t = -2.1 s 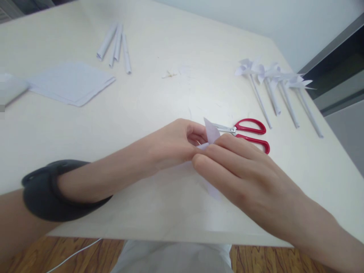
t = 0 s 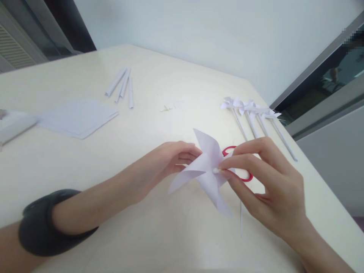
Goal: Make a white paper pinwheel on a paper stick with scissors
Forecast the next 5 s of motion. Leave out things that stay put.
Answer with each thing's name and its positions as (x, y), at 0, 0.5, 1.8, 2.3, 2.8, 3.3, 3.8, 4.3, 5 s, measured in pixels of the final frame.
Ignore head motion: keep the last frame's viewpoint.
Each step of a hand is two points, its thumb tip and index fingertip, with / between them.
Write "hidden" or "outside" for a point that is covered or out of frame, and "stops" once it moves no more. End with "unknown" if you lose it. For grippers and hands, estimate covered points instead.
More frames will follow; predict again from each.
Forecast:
white paper pinwheel head: (209, 170) (210, 170) (208, 165) (209, 164) (214, 164) (216, 165) (215, 167) (215, 167) (211, 163)
left hand: (203, 150)/(209, 163) (212, 172)/(221, 174) (211, 167)/(216, 169) (208, 167)/(210, 167) (208, 160)/(209, 164) (202, 165)/(206, 165) (201, 164)/(208, 168) (203, 165)/(208, 169) (211, 164)/(212, 165)
right hand: (229, 170)/(223, 170) (233, 171)/(226, 173) (228, 168)/(221, 169) (225, 166)/(222, 165) (222, 164)/(223, 169) (218, 165)/(219, 168) (217, 166)/(221, 171) (217, 165)/(219, 171) (221, 165)/(219, 165)

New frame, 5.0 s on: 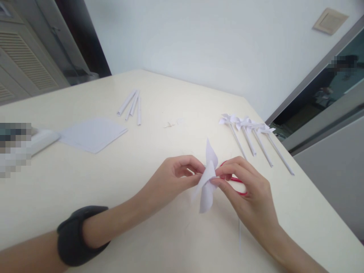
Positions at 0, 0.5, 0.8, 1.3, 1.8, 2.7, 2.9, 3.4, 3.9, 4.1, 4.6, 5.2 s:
white paper pinwheel head: (209, 177) (218, 171) (220, 169) (218, 170) (215, 172) (219, 178) (223, 176) (223, 174) (222, 173) (219, 174) (221, 165) (221, 162)
rolled white paper stick: (130, 108) (130, 108) (130, 108) (129, 107) (131, 110) (177, 122) (151, 128) (128, 151) (111, 189) (112, 200) (120, 201) (183, 224)
left hand: (209, 178)/(210, 179) (193, 161)/(194, 160) (157, 130)/(157, 123) (134, 127)/(132, 121) (130, 126)/(127, 123) (194, 171)/(192, 169) (201, 171)/(193, 168) (202, 163)/(192, 163) (201, 168)/(194, 169) (200, 170)/(194, 171) (208, 171)/(213, 162) (210, 176)/(210, 170)
right hand: (217, 178)/(215, 179) (224, 167)/(227, 175) (226, 165)/(229, 174) (225, 166)/(227, 175) (221, 168)/(223, 176) (225, 172)/(229, 181) (227, 172)/(232, 181) (228, 170)/(236, 181) (227, 171)/(234, 181) (225, 171)/(231, 182) (228, 163)/(232, 170) (223, 161)/(223, 163)

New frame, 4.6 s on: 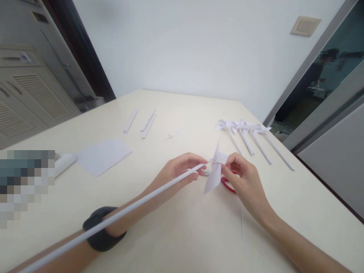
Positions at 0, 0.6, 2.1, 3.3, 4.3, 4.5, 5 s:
white paper pinwheel head: (216, 167) (216, 164) (220, 168) (220, 172) (214, 172) (214, 174) (208, 170)
rolled white paper stick: (131, 208) (184, 229) (185, 222) (185, 207) (189, 211) (190, 213) (192, 222)
left hand: (204, 174)/(207, 165) (205, 177)/(206, 173) (209, 188)/(207, 185) (212, 194)/(205, 189) (208, 184)/(210, 163) (207, 187)/(211, 165) (208, 181)/(214, 168)
right hand: (222, 164)/(226, 171) (218, 163)/(219, 166) (219, 169)/(217, 170) (221, 170)/(217, 179) (219, 170)/(223, 178) (216, 174)/(221, 181) (219, 164)/(224, 172)

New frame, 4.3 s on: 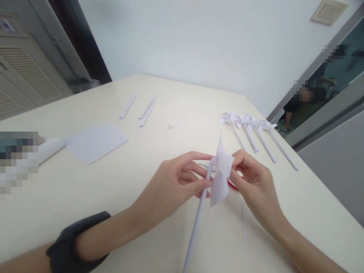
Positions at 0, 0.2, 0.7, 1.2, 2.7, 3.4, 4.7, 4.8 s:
white paper pinwheel head: (221, 168) (220, 171) (213, 166) (203, 150) (191, 147) (192, 149) (187, 145) (187, 145)
rolled white paper stick: (197, 220) (199, 222) (197, 229) (199, 221) (238, 198) (237, 201) (228, 188) (228, 189)
left hand: (214, 182)/(216, 158) (213, 185)/(217, 160) (213, 179)/(220, 164) (203, 163)/(207, 147) (193, 146)/(195, 146) (195, 149)/(198, 148) (185, 143)/(190, 140) (185, 139)/(190, 139)
right hand: (226, 166)/(230, 175) (222, 171)/(228, 179) (227, 160)/(231, 169) (215, 178)/(207, 181) (222, 181)/(221, 187) (221, 182)/(218, 187) (221, 181)/(223, 184) (222, 181)/(223, 183)

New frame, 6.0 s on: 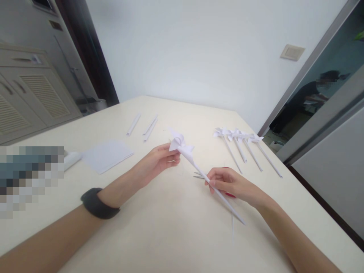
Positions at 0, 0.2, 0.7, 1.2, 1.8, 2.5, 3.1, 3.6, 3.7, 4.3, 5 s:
white paper pinwheel head: (180, 145) (180, 145) (179, 145) (191, 164) (191, 167) (192, 163) (192, 164) (192, 163) (192, 163) (192, 164) (197, 171)
rolled white paper stick: (211, 184) (211, 185) (211, 184) (228, 213) (203, 218) (217, 217) (214, 219) (190, 221) (190, 221) (190, 222) (186, 227)
left hand: (180, 150)/(181, 152) (180, 150)/(180, 151) (180, 152)/(178, 153) (191, 168)/(191, 172) (191, 170)/(194, 172) (193, 169)/(193, 173) (194, 167)/(197, 169) (193, 165)/(199, 164) (193, 164)/(199, 165) (193, 165)/(199, 166) (197, 173)/(203, 172)
right hand: (209, 183)/(210, 188) (209, 183)/(211, 189) (210, 184)/(210, 189) (213, 176)/(205, 157) (210, 179)/(197, 169) (209, 181)/(198, 168) (208, 181)/(198, 166) (209, 181)/(199, 166) (210, 180)/(200, 165) (209, 180)/(198, 165) (210, 177)/(203, 171)

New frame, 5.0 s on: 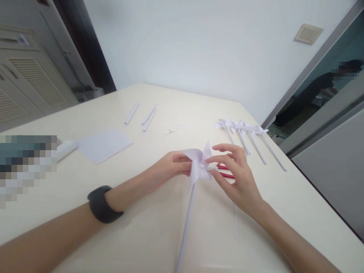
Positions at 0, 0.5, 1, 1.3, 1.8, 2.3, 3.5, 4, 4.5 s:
white paper pinwheel head: (200, 163) (201, 169) (202, 170) (202, 171) (201, 171) (198, 162) (181, 127) (188, 120) (188, 113)
rolled white paper stick: (187, 220) (186, 223) (190, 223) (191, 223) (190, 225) (189, 221) (197, 184) (202, 183) (196, 174)
left hand: (200, 165)/(206, 164) (202, 169)/(207, 169) (203, 172)/(204, 173) (203, 172)/(203, 174) (203, 173)/(205, 176) (198, 164)/(201, 165) (191, 150)/(195, 150) (199, 164)/(202, 161) (199, 163)/(201, 167)
right hand: (214, 170)/(206, 163) (211, 173)/(208, 171) (211, 174)/(209, 175) (211, 174)/(208, 174) (210, 174)/(207, 175) (217, 168)/(212, 162) (198, 200)/(201, 206) (198, 185)/(204, 192) (197, 193)/(200, 199)

